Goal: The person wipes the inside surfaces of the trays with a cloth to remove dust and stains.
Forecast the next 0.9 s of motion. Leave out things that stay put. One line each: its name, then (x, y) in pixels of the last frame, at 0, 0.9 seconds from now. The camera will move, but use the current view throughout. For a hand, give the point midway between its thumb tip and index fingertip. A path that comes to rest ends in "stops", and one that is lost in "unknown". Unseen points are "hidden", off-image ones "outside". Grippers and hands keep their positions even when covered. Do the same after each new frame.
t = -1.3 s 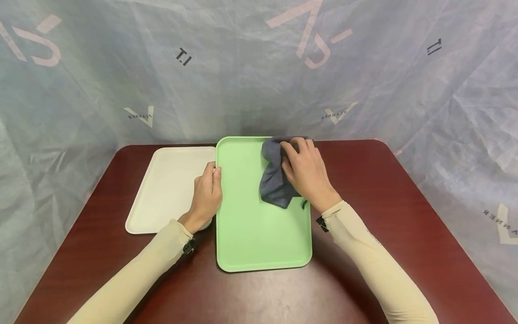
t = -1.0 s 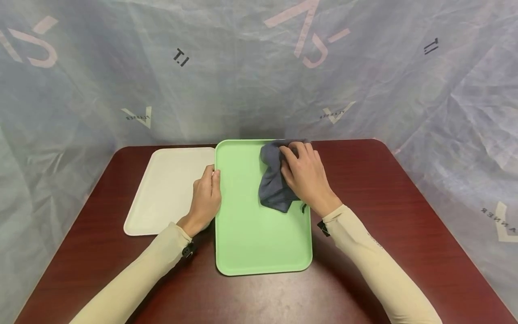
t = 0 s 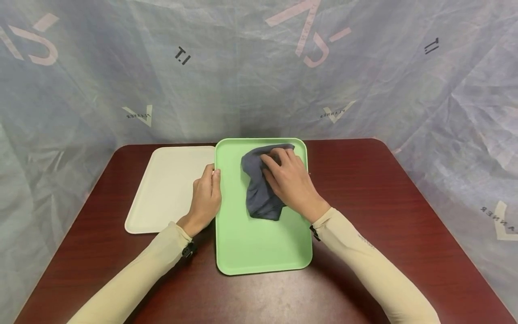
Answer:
dark blue-gray cloth: (266, 179) (237, 175)
right hand: (263, 164) (227, 161)

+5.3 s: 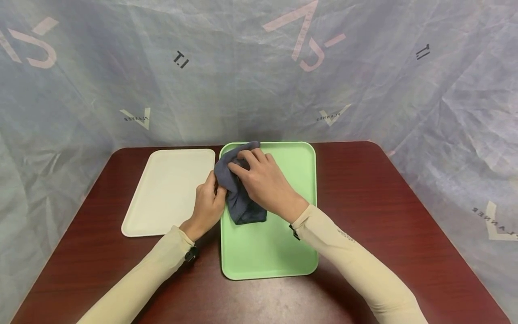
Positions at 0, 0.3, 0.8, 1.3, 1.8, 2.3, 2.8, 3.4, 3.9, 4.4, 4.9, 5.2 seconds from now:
dark blue-gray cloth: (241, 182) (245, 184) (256, 184) (274, 182) (295, 181) (298, 182) (296, 183) (289, 190) (266, 188) (252, 186) (249, 187) (251, 192)
left hand: (225, 179) (226, 178) (230, 173) (231, 173) (230, 175) (229, 173) (229, 169) (228, 171) stops
right hand: (235, 169) (240, 171) (253, 171) (272, 168) (292, 166) (297, 169) (295, 170) (285, 176) (260, 175) (240, 174) (233, 179) (235, 185)

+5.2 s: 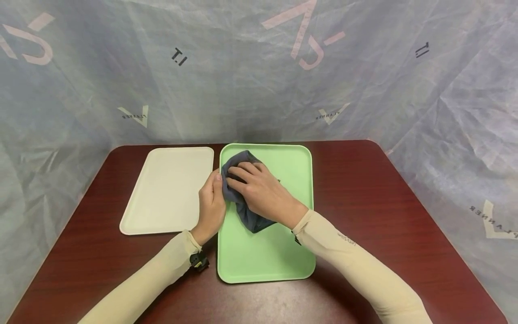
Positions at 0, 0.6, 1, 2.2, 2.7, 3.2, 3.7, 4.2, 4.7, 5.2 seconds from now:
dark blue-gray cloth: (249, 191) (260, 193) (270, 191) (291, 193) (292, 199) (285, 202) (259, 200) (250, 201) (251, 205) (257, 208)
right hand: (233, 184) (250, 184) (262, 181) (288, 179) (287, 185) (277, 189) (249, 188) (230, 194) (231, 200) (241, 203)

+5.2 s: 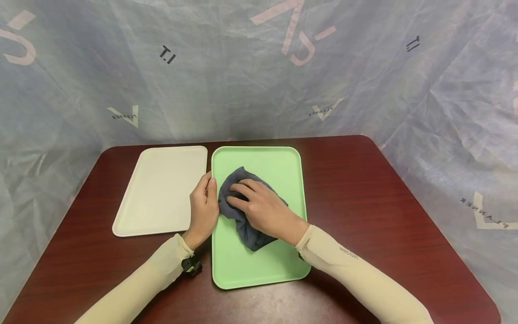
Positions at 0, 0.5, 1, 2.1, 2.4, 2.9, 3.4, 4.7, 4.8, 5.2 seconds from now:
dark blue-gray cloth: (251, 207) (263, 208) (278, 208) (295, 218) (292, 219) (277, 217) (257, 213) (254, 225) (259, 225) (275, 222)
right hand: (235, 202) (250, 201) (270, 199) (290, 207) (286, 208) (264, 208) (239, 209) (235, 222) (240, 222) (261, 217)

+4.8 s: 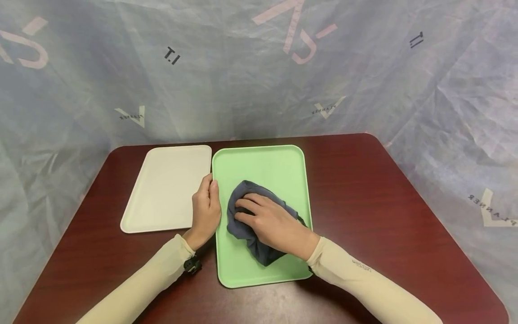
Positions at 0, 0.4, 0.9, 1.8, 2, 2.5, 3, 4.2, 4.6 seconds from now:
dark blue-gray cloth: (261, 221) (277, 218) (297, 214) (299, 222) (296, 223) (280, 224) (254, 223) (266, 229) (282, 228)
right hand: (242, 218) (264, 214) (290, 204) (293, 213) (289, 214) (267, 218) (235, 222) (247, 226) (270, 222)

